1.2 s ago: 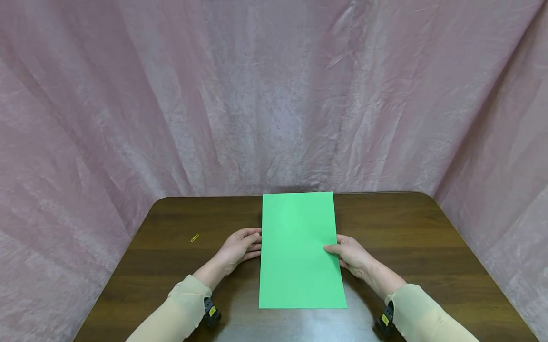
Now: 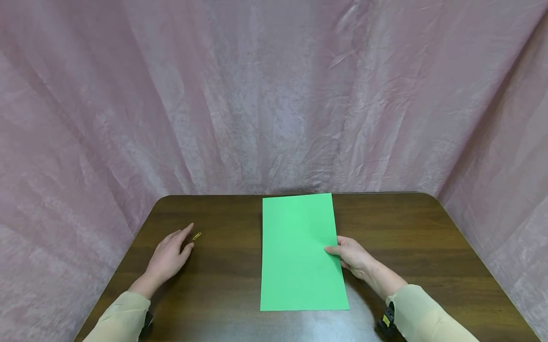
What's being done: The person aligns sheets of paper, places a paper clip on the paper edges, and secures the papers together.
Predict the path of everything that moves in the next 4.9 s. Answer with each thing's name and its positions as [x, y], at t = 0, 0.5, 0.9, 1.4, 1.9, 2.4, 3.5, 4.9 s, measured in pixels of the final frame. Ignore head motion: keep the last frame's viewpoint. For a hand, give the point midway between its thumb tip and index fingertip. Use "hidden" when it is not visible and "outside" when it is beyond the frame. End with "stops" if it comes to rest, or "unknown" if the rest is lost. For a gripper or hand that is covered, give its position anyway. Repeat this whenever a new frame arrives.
yellow paper clip: [197, 236] [197, 236] [197, 235] [197, 234] [198, 236] [199, 237] [217, 227] [228, 233]
left hand: [192, 234] [194, 239] [194, 238] [195, 236] [194, 237] [194, 239] [213, 226] [225, 232]

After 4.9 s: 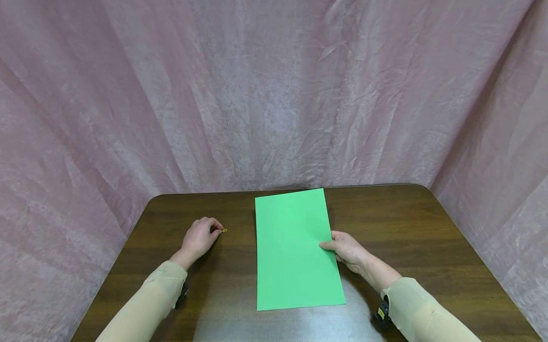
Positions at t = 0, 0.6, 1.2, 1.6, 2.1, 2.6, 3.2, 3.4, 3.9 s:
yellow paper clip: [223, 231] [222, 230] [222, 231] [223, 230] [223, 231] [224, 231] [224, 231] [221, 224] [224, 216]
left hand: [219, 230] [216, 229] [217, 230] [218, 231] [218, 231] [220, 229] [220, 229] [218, 223] [219, 215]

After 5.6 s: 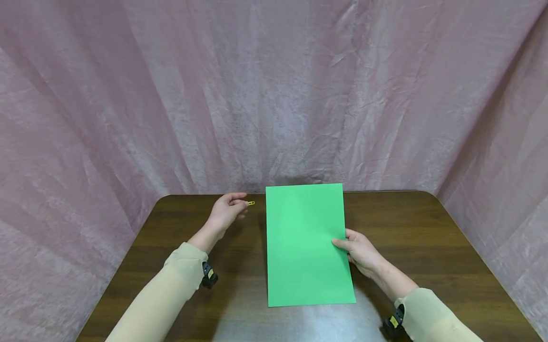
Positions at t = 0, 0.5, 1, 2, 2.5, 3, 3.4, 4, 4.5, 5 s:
yellow paper clip: [250, 203] [255, 198] [257, 194] stops
left hand: [245, 198] [249, 192] [251, 189] stops

